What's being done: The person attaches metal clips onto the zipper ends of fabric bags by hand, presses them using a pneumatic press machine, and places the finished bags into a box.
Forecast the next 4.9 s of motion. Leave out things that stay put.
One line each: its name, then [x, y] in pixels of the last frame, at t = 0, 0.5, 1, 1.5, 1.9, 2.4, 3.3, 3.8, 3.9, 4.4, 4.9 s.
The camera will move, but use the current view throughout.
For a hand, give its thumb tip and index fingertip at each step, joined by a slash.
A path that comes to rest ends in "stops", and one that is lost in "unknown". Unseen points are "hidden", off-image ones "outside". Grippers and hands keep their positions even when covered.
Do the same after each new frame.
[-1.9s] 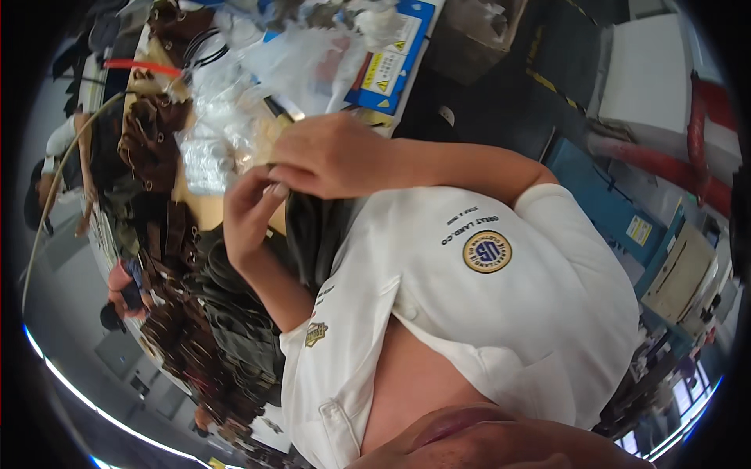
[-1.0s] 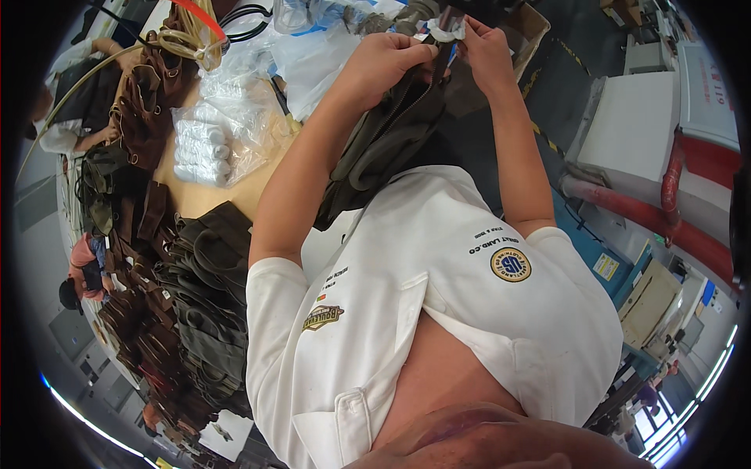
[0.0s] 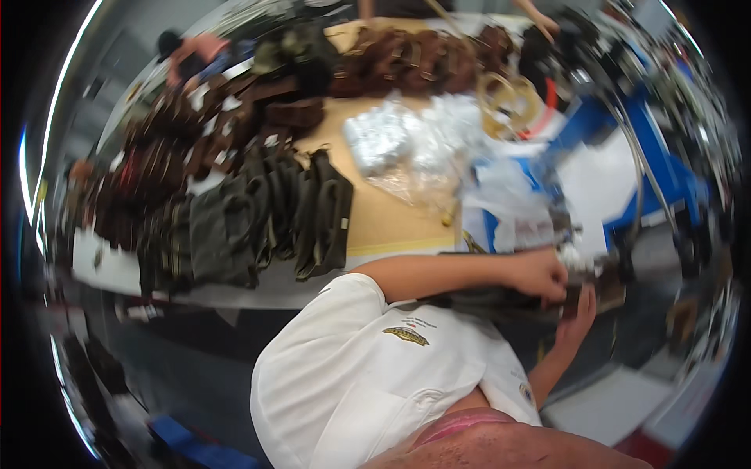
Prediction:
olive green zippered fabric bag: [499, 300] [455, 276] [469, 265] [447, 278] [514, 296] [625, 331] [601, 187] stops
left hand: [561, 296]/[553, 298] [491, 236]/[491, 237] [495, 261]/[489, 257] [453, 242]/[459, 236] [438, 222]/[442, 220] [443, 260]/[438, 255] [437, 249]/[435, 246] [330, 198]/[311, 174] [327, 205]/[310, 181] [306, 200]/[297, 190] [326, 188]/[315, 190]
right hand: [583, 292]/[582, 281] [484, 268]/[497, 232] [489, 275]/[505, 237] [484, 290]/[483, 245] [556, 334]/[566, 318] [655, 319]/[661, 319] [618, 244]/[625, 245] [547, 235]/[548, 223] [546, 232]/[548, 220] [547, 220]/[550, 209] [539, 221]/[542, 211]

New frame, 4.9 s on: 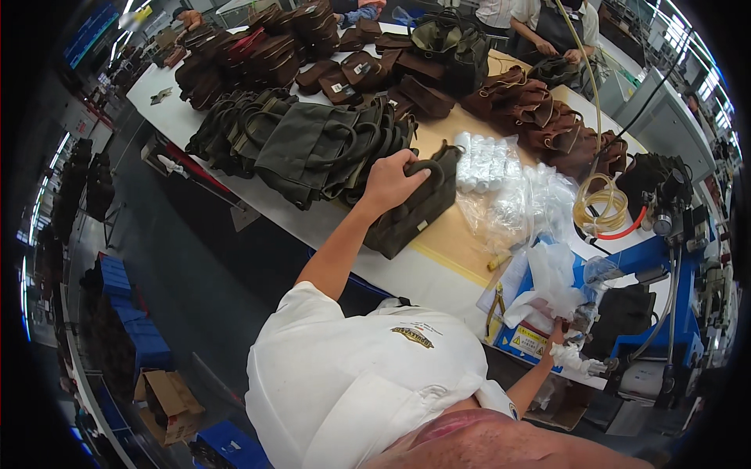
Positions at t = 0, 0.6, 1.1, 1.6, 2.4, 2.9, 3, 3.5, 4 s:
olive green zippered fabric bag: [417, 205] [454, 276] [438, 279] [446, 279] [462, 283] [458, 285] [460, 285] [459, 295] [468, 319]
left hand: [427, 173]/[415, 167] [462, 279]/[474, 263] [500, 263]/[499, 255] [510, 276]/[518, 274] [527, 271]/[526, 271] [522, 274]/[521, 274] [525, 275]/[523, 276] [534, 270]/[529, 276] [553, 316]/[557, 321]
right hand: [552, 317]/[559, 312] [555, 327]/[561, 323] [619, 370]/[623, 362] [717, 273]/[717, 260] [713, 240]/[715, 227] [710, 236]/[709, 226] [711, 234]/[709, 225] unknown

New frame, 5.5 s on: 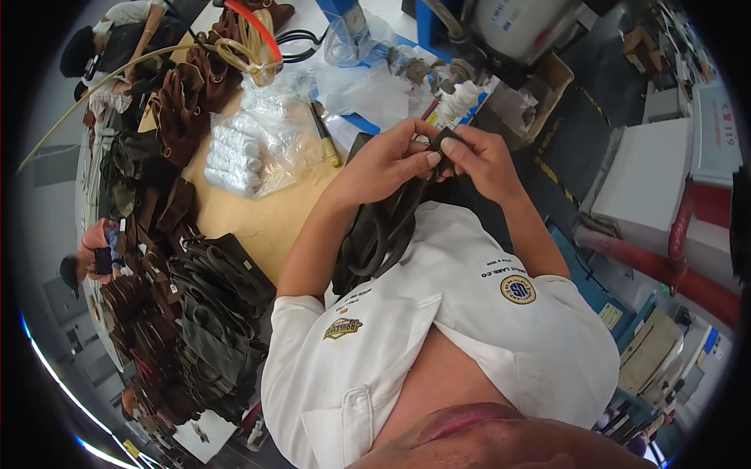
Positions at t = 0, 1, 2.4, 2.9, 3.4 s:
olive green zippered fabric bag: [381, 223] [407, 199] [364, 199] [364, 205] [353, 202]
left hand: [436, 151]/[441, 149] [470, 97]/[470, 105] [438, 181]/[431, 179] [414, 171]/[408, 171] [418, 177]/[410, 163]
right hand: [444, 143]/[441, 147] [484, 74]/[469, 75] [454, 141]/[441, 145] [420, 177]/[421, 150] [432, 165]/[432, 157]

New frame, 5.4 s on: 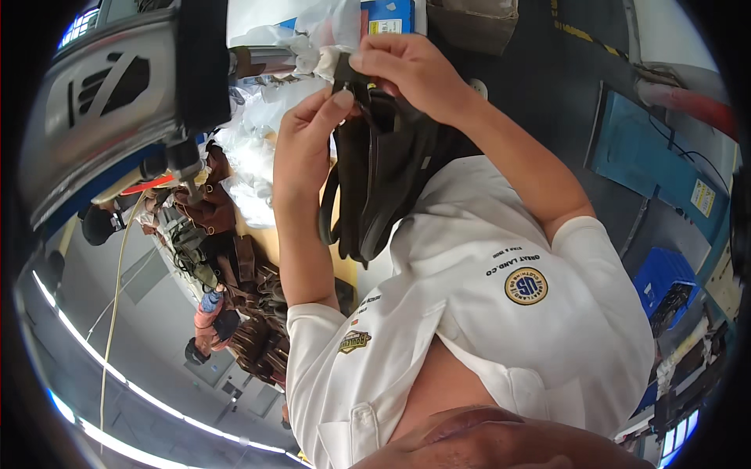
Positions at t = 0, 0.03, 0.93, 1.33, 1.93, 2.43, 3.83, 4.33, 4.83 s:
olive green zippered fabric bag: [381, 164] [381, 163] [378, 149] [380, 148] [404, 153] [410, 155] hidden outside outside
left hand: [343, 99]/[356, 111] [341, 93]/[355, 103] [312, 84]/[331, 87] [309, 83]/[328, 84] [385, 136]/[381, 128] [408, 145]/[399, 131] outside outside outside
right hand: [353, 67]/[360, 85] [351, 59]/[358, 78] [326, 31]/[341, 52] [323, 40]/[329, 52] [393, 78]/[384, 90] [418, 91]/[399, 95] unknown

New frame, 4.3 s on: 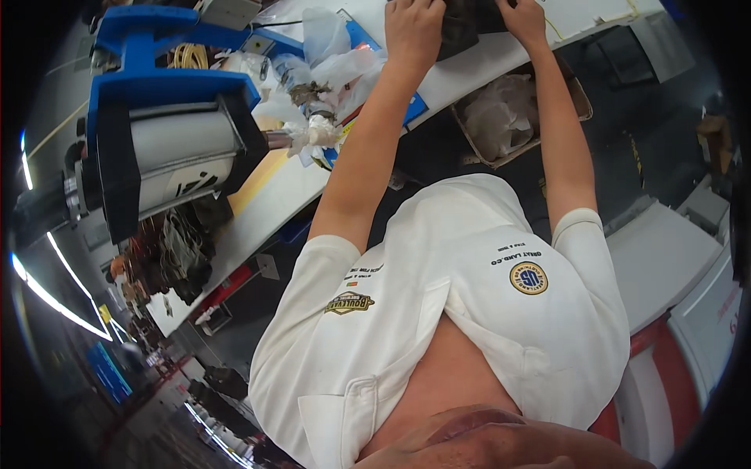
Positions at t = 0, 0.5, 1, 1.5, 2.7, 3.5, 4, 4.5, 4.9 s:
olive green zippered fabric bag: [453, 26] [488, 38] [491, 54] [538, 125] [536, 148] [536, 167] [522, 138] [506, 139] [493, 145]
olive green zippered fabric bag: [490, 12] [491, 16] [492, 21] stops
left hand: [445, 13]/[446, 6] [474, 48]/[474, 43] [493, 71]/[513, 65] [517, 158]/[540, 137] [512, 156]/[535, 147] [535, 151]/[539, 142] [517, 154]/[517, 146] [517, 179]/[514, 161] unknown
right hand: outside/[516, 8] [515, 28]/[514, 18] [525, 73]/[532, 59] [599, 105]/[579, 101] [553, 160]/[554, 145] [532, 150]/[564, 121] [526, 171]/[532, 144] [534, 168]/[543, 167] [529, 174]/[542, 170]

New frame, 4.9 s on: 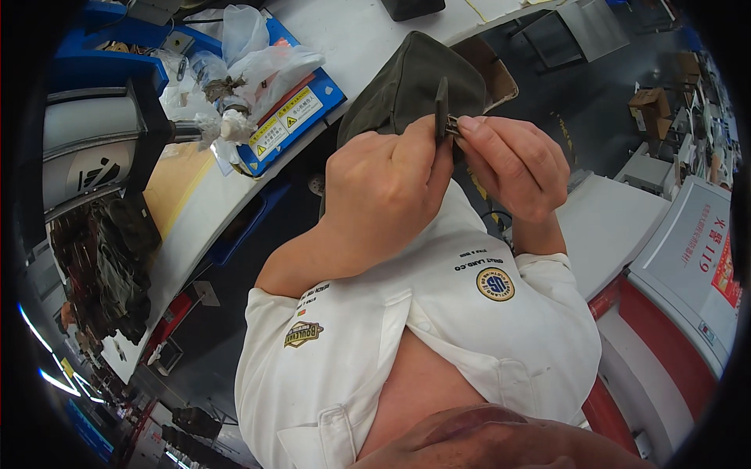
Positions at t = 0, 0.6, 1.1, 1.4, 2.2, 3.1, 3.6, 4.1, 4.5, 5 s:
olive green zippered fabric bag: [413, 94] [400, 102] [391, 104] [411, 103] [362, 154] [269, 199] [275, 197] [277, 194] [277, 194] [272, 205]
right hand: [459, 130]/[473, 119] [449, 132]/[462, 121] [443, 129]/[444, 116] [442, 144]/[432, 124] [368, 154]/[373, 115] [250, 97]/[255, 106] [252, 84]/[252, 95] [253, 81]/[250, 91] [254, 82]/[252, 93] [246, 113]/[255, 125]

